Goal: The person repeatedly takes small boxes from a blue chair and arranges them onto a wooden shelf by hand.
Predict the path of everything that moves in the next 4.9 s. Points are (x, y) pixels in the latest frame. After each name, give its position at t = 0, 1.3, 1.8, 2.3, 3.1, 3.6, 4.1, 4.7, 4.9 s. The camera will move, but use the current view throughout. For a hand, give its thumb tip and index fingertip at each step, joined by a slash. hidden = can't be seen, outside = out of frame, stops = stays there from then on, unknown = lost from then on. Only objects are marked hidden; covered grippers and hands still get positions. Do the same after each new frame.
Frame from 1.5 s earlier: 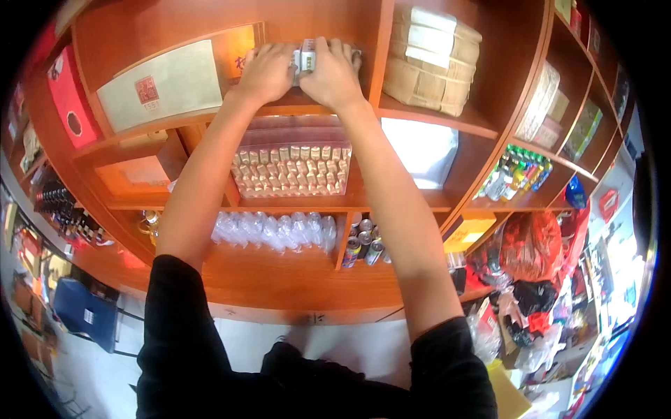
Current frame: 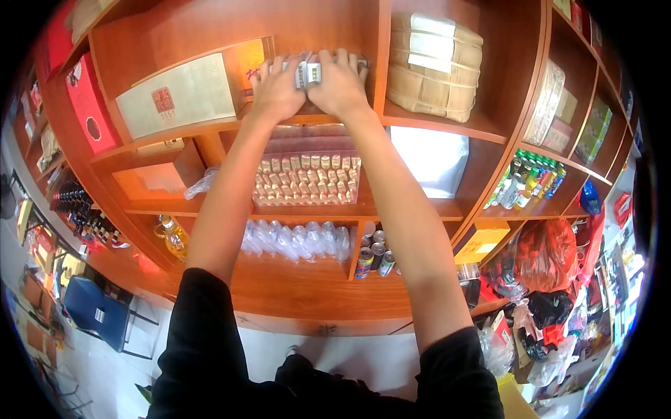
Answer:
small white box with blue square icons: (313, 73) (313, 74) (315, 77) (312, 89) (315, 74) stops
left hand: (296, 87)/(301, 58) (296, 89)/(296, 58) (294, 74)/(290, 70) (298, 79)/(302, 66) (299, 93)/(298, 62) (297, 97)/(296, 62) (299, 83)/(302, 61) (295, 87)/(292, 60) (296, 86)/(292, 60)
right hand: (316, 83)/(324, 59) (319, 88)/(322, 61) (324, 79)/(331, 58) (319, 86)/(325, 72) (318, 93)/(321, 77) (319, 93)/(320, 73) (316, 88)/(325, 61) stops

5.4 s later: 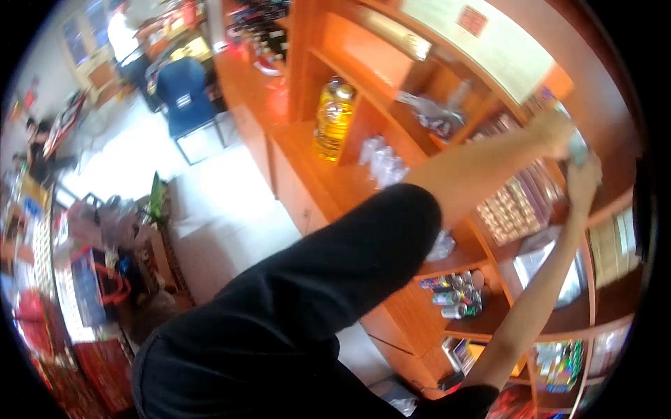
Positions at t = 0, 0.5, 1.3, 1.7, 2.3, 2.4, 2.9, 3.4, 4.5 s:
left hand: (564, 154)/(565, 136) (572, 155)/(567, 124) (575, 154)/(561, 135) (566, 149)/(559, 136) (566, 149)/(561, 140) (569, 148)/(561, 139) (556, 141)/(550, 135) (336, 196)/(340, 191) (144, 171)/(146, 173)
right hand: (575, 156)/(587, 149) (581, 170)/(600, 159) (581, 176)/(597, 171) (576, 173)/(596, 162) (580, 173)/(595, 165) (582, 174)/(596, 168) (563, 161)/(569, 155) (583, 176)/(589, 166) (208, 134)/(209, 135)

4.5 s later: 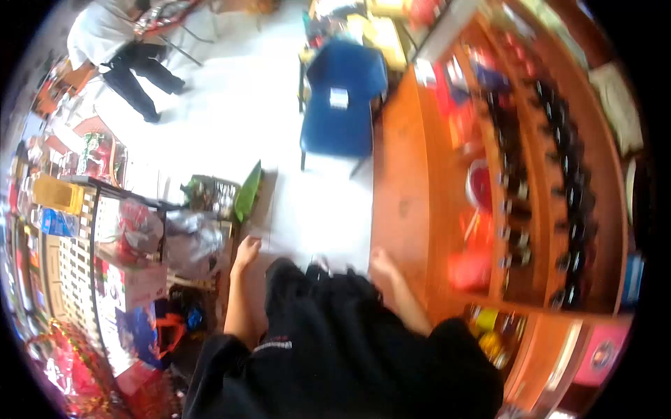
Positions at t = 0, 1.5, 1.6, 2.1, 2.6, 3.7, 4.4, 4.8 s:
small white box with a blue stripe: (339, 98) (339, 100) (338, 98) (293, 85) (243, 65) (459, 392) hidden hidden
left hand: (260, 244)/(261, 241) (334, 100)/(330, 102) (335, 102)/(329, 104) (287, 82)/(292, 87) (242, 72)/(235, 60) (444, 383)/(468, 381) unknown
right hand: (372, 256)/(371, 255) (342, 105)/(346, 106) (341, 101)/(344, 102) (290, 87)/(295, 84) (254, 73)/(253, 60) (441, 398)/(463, 391) unknown

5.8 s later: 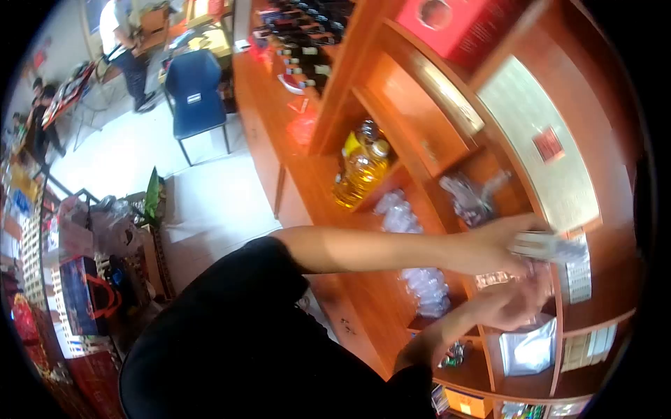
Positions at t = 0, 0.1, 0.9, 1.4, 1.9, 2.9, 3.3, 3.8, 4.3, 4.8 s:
small white box with a blue stripe: (547, 247) (443, 221) (145, 199) (142, 145) (155, 108) (170, 107) (189, 107) (192, 93) stops
left hand: (515, 276)/(545, 234) (414, 243)/(439, 211) (139, 208)/(134, 197) (136, 155)/(133, 147) (155, 113)/(158, 110) (164, 112)/(165, 114) (184, 111)/(183, 114) (189, 101)/(186, 104) (169, 140)/(170, 143) (144, 158)/(145, 161)
right hand: (518, 283)/(526, 278) (422, 263)/(430, 256) (152, 192)/(158, 185) (153, 148)/(152, 140) (167, 105)/(167, 101) (176, 105)/(177, 106) (192, 107)/(193, 108) (195, 92)/(195, 92) (209, 97)/(208, 98) (112, 6)/(112, 1)

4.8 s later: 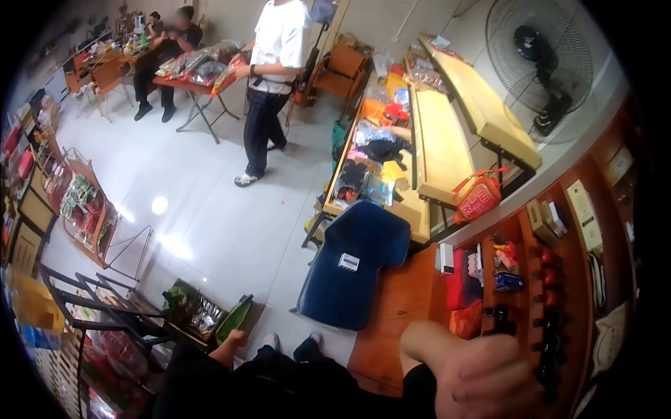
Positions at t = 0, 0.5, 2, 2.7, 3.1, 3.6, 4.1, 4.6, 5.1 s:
left hand: (249, 334)/(249, 338) (268, 345)/(267, 349) unknown

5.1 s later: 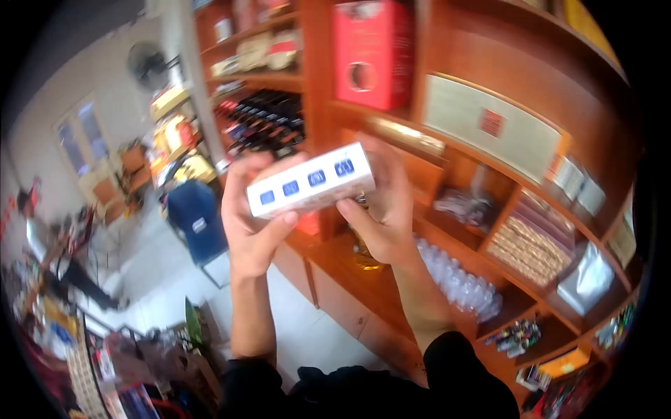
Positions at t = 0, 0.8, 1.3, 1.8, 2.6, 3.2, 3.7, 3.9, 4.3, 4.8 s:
small white box with blue square icons: (310, 182) (159, 275) (182, 178) (177, 177) (194, 237) (197, 225) stops
left hand: (298, 215)/(270, 161) (151, 286)/(140, 272) (175, 183)/(164, 174) (172, 185)/(164, 177) (185, 242)/(184, 239) (190, 226)/(191, 228) (201, 232)/(201, 234) (198, 227)/(200, 228) (187, 253)/(190, 255) (170, 272)/(175, 271)
right hand: (341, 205)/(360, 143) (168, 271)/(163, 254) (192, 178)/(195, 166) (185, 178)/(188, 167) (197, 234)/(200, 231) (200, 225)/(203, 223) (199, 223)/(205, 223) (202, 223)/(204, 220) (225, 221)/(224, 222) (240, 238)/(241, 239)

